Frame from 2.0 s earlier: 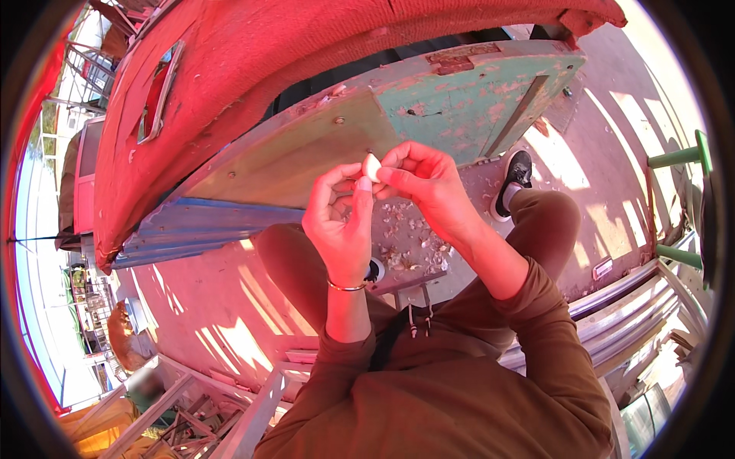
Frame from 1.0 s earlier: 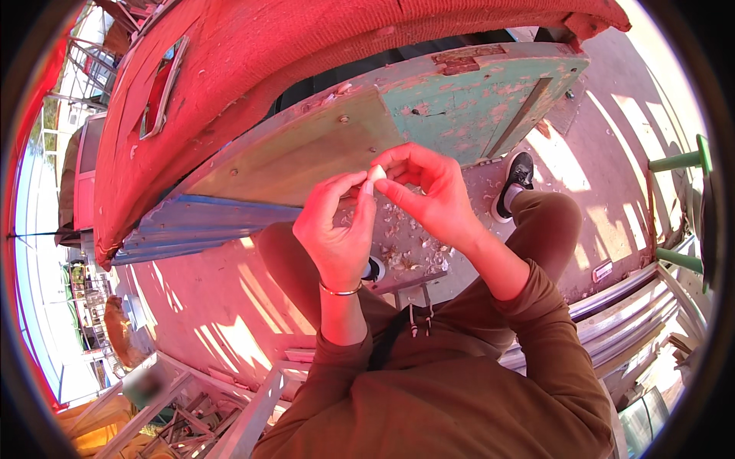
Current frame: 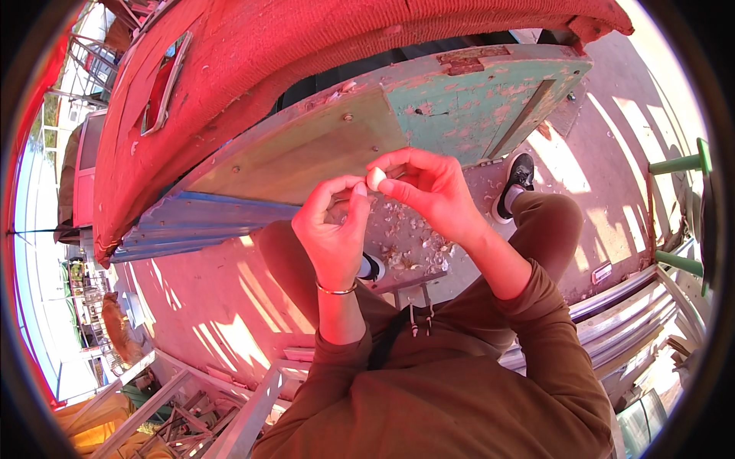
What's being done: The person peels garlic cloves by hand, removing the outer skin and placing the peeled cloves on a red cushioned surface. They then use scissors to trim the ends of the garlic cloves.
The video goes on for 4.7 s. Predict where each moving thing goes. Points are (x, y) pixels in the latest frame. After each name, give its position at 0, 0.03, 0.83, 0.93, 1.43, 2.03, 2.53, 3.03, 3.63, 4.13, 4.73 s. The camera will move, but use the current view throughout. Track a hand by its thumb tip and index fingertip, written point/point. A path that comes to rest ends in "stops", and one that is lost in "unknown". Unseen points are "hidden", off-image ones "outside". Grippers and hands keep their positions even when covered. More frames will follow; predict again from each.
left hand: (361, 186)/(356, 179) (360, 186)/(355, 178) (383, 197)/(368, 187) (381, 195)/(367, 188) (380, 195)/(368, 188) (380, 195)/(357, 180) (360, 197)/(349, 188) (364, 194)/(352, 187) stops
right hand: (381, 185)/(371, 168) (382, 184)/(370, 168) (392, 184)/(370, 173) (391, 184)/(369, 172) (391, 185)/(370, 174) (390, 186)/(374, 171) (389, 196)/(375, 161) stops

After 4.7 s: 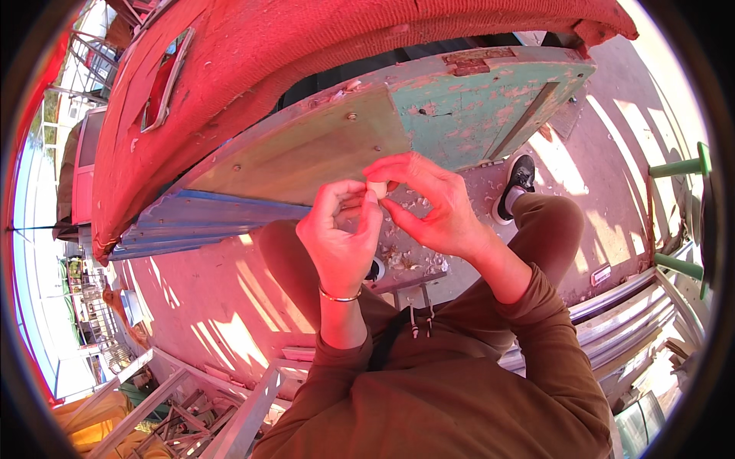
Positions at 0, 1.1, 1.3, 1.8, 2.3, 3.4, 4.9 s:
garlic clove: (377, 188) (379, 183) (378, 185) (382, 177) (375, 174) (369, 99) (359, 103)
left hand: (369, 193)/(361, 186) (373, 192)/(365, 188) (372, 193)/(363, 192) (372, 191)/(363, 189) (363, 189)/(358, 194) (364, 119)/(352, 102) (349, 126)/(339, 102)
right hand: (389, 200)/(377, 178) (392, 195)/(380, 173) (390, 196)/(379, 175) (391, 195)/(384, 161) (384, 193)/(377, 158) (387, 120)/(365, 86) (378, 119)/(353, 90)

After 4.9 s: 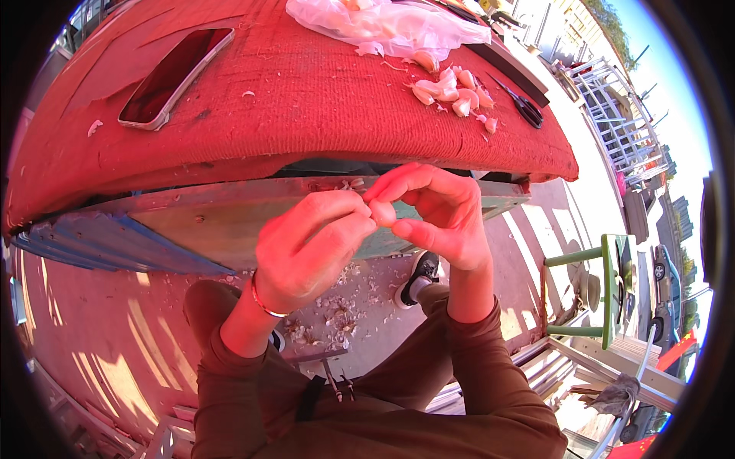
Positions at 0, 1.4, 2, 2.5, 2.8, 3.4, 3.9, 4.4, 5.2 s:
garlic clove: (382, 212) (371, 211) (374, 205) (363, 209) (363, 211) (367, 205) (363, 211) (351, 207) (359, 206)
left hand: (357, 225)/(374, 208) (358, 208)/(352, 211) (356, 217)/(359, 195) (337, 204)/(346, 193) (338, 214)/(347, 200) (331, 213)/(342, 197) (309, 204)/(307, 203) (331, 221)/(324, 211) (345, 217)/(341, 196)
right hand: (392, 230)/(384, 200) (390, 211)/(368, 190) (392, 199)/(369, 187) (387, 193)/(361, 192) (387, 194)/(359, 195) (392, 189)/(358, 189) (390, 201)/(353, 194) (361, 227)/(352, 184) (369, 213)/(363, 185)

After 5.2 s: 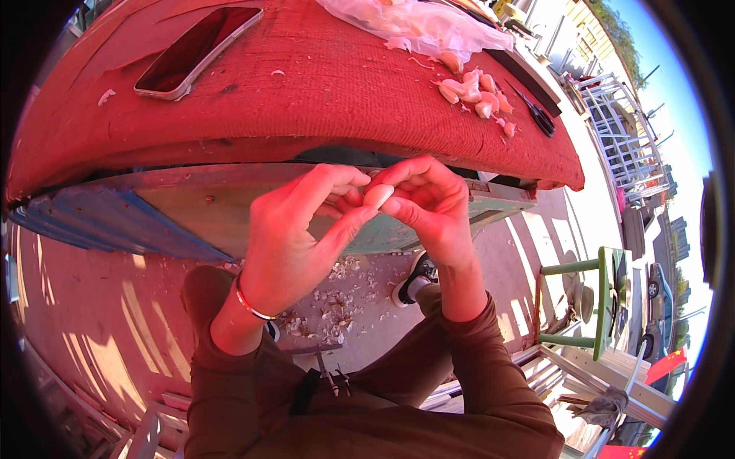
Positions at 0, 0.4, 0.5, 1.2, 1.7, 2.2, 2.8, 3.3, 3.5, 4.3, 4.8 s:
left hand: (362, 207)/(362, 185) (345, 199)/(348, 190) (349, 199)/(352, 188) (351, 203)/(352, 189) (351, 202)/(354, 190) (348, 204)/(354, 191) (365, 222)/(373, 204) (364, 218)/(375, 203) (369, 217)/(376, 201) (371, 206)/(366, 194) (360, 208)/(361, 190)
right hand: (387, 204)/(382, 176) (385, 201)/(382, 176) (382, 202)/(379, 178) (374, 209)/(371, 183) (377, 209)/(371, 187) (377, 212)/(370, 185) (393, 206)/(374, 179) (396, 206)/(377, 179) (395, 206)/(378, 179) (387, 204)/(382, 178) (379, 208)/(375, 187)

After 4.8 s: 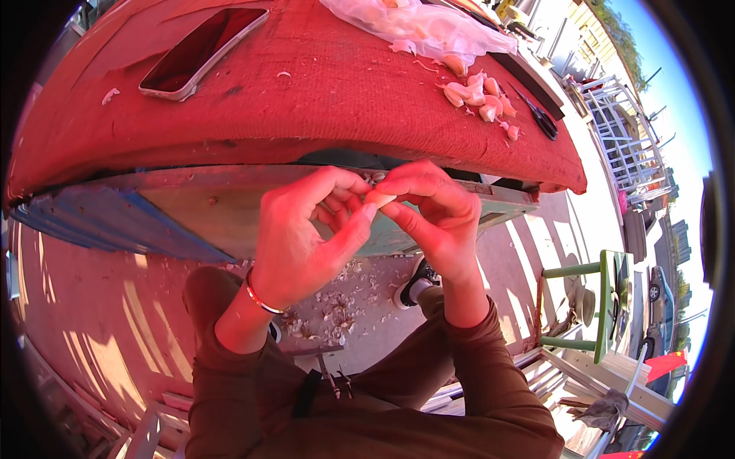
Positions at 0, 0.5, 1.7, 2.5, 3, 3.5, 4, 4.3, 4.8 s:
left hand: (364, 210)/(365, 192) (353, 205)/(364, 192) (347, 203)/(344, 194) (352, 200)/(356, 188) (353, 199)/(359, 191) (353, 205)/(355, 200) (348, 207)/(348, 199) (352, 208)/(356, 201) (348, 210)/(350, 209)

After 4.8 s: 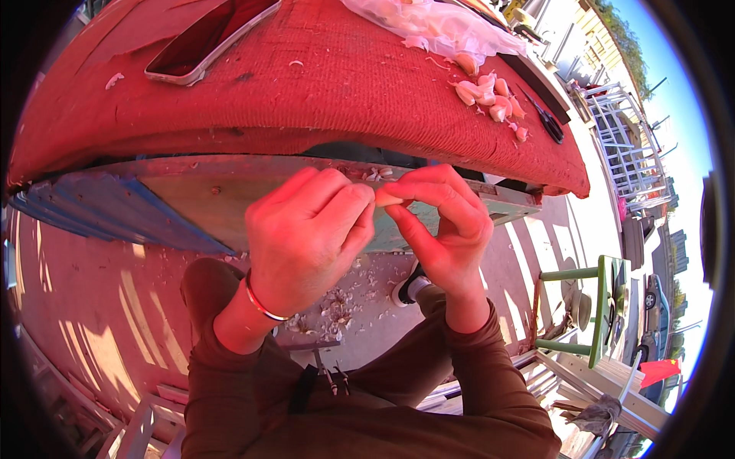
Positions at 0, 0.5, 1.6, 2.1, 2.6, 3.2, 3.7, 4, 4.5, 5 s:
left hand: (355, 204)/(358, 202) (363, 205)/(365, 192) (357, 202)/(360, 196) (358, 206)/(358, 197) (356, 207)/(352, 200) (362, 203)/(360, 201) (352, 200)/(345, 195) (369, 208)/(370, 193) (366, 207)/(366, 198) (363, 206)/(369, 192)

